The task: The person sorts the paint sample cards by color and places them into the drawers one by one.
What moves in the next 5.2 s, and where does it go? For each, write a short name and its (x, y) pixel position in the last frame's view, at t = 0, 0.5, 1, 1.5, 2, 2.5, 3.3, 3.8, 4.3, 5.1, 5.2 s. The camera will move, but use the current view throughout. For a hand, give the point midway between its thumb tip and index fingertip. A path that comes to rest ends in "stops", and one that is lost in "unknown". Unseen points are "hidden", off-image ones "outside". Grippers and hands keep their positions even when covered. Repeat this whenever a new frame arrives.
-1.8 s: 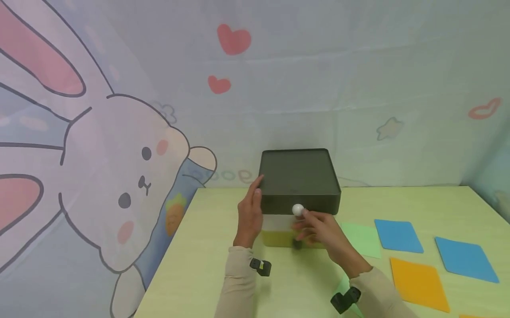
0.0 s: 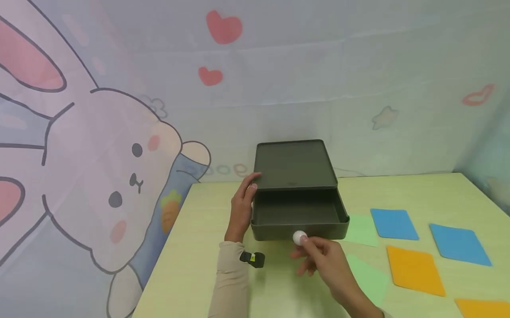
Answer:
light green card: (369, 280) (369, 280) (354, 290) (355, 290) (356, 287) (361, 282) (354, 288) (345, 283) (339, 257) (321, 217) (321, 216)
right hand: (291, 236) (305, 282) (354, 281) (352, 276) (357, 277) (355, 279) (352, 287) (347, 283) (340, 261) (319, 221) (317, 219)

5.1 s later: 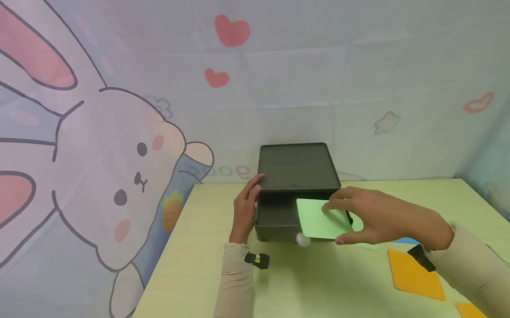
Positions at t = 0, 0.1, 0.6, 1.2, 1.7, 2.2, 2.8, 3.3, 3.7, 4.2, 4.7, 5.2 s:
light green card: (324, 219) (324, 218) (317, 213) stops
light green card: (367, 245) (367, 245) (367, 245) (367, 245) (367, 245) (367, 245) (361, 236) (361, 236) (361, 231) (361, 228) (360, 237) (357, 239)
right hand: (323, 223) (321, 221) (314, 214) (318, 208) (340, 193) (342, 219) (345, 232) (342, 230) (344, 230) (342, 227) (347, 232) (343, 230)

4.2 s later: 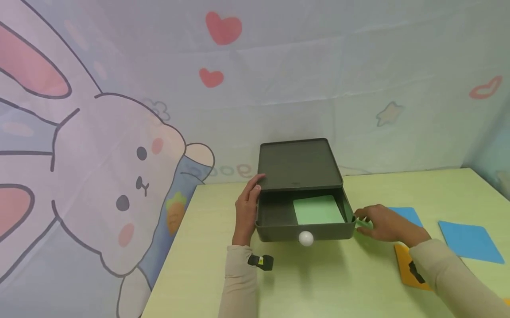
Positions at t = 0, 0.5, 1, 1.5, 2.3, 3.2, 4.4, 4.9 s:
light green card: (364, 224) (364, 232) (361, 235) (362, 238) (362, 259) (368, 230) (380, 194) (360, 192)
right hand: (347, 221) (353, 226) (349, 224) (353, 234) (344, 252) (354, 228) (364, 197) (346, 197)

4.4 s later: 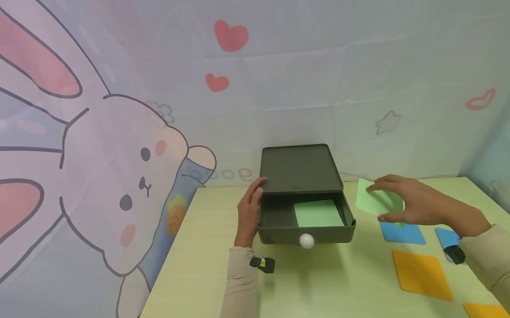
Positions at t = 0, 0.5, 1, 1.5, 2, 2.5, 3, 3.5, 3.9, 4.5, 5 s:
dark green drawer with white knob: (307, 221) (307, 221) (307, 221) (307, 221) (307, 221) (307, 221) (305, 223) (305, 220) (303, 214) (300, 203) (301, 203)
light green card: (379, 200) (359, 196) (332, 213) (322, 215) (313, 214) (313, 214) (313, 214) (313, 214) (313, 214) hidden hidden
right hand: (363, 203) (346, 202) (320, 217) (311, 219) (309, 216) (303, 230) (301, 242) (296, 234) (295, 221) (290, 210) (290, 220)

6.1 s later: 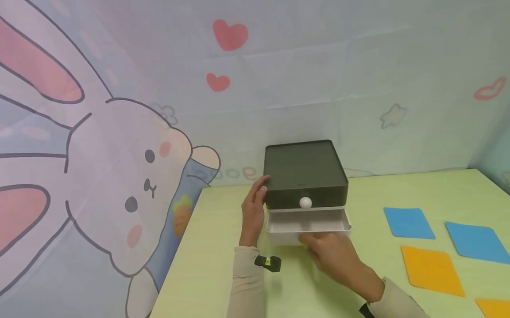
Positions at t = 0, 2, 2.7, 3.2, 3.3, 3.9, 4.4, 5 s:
orange card: (494, 308) (494, 308) hidden hidden hidden (452, 274) (423, 252) (403, 239)

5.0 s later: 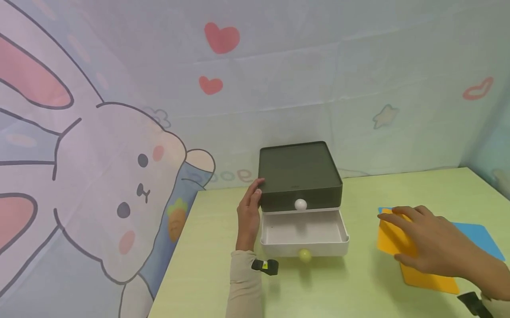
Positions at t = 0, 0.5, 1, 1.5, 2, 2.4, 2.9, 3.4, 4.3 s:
orange card: (398, 235) (377, 233) (342, 238) (320, 238) (314, 236) (312, 229) stops
right hand: (377, 231) (359, 234) (329, 242) (314, 242) (307, 238) (305, 234) (315, 230) (369, 232) (406, 266)

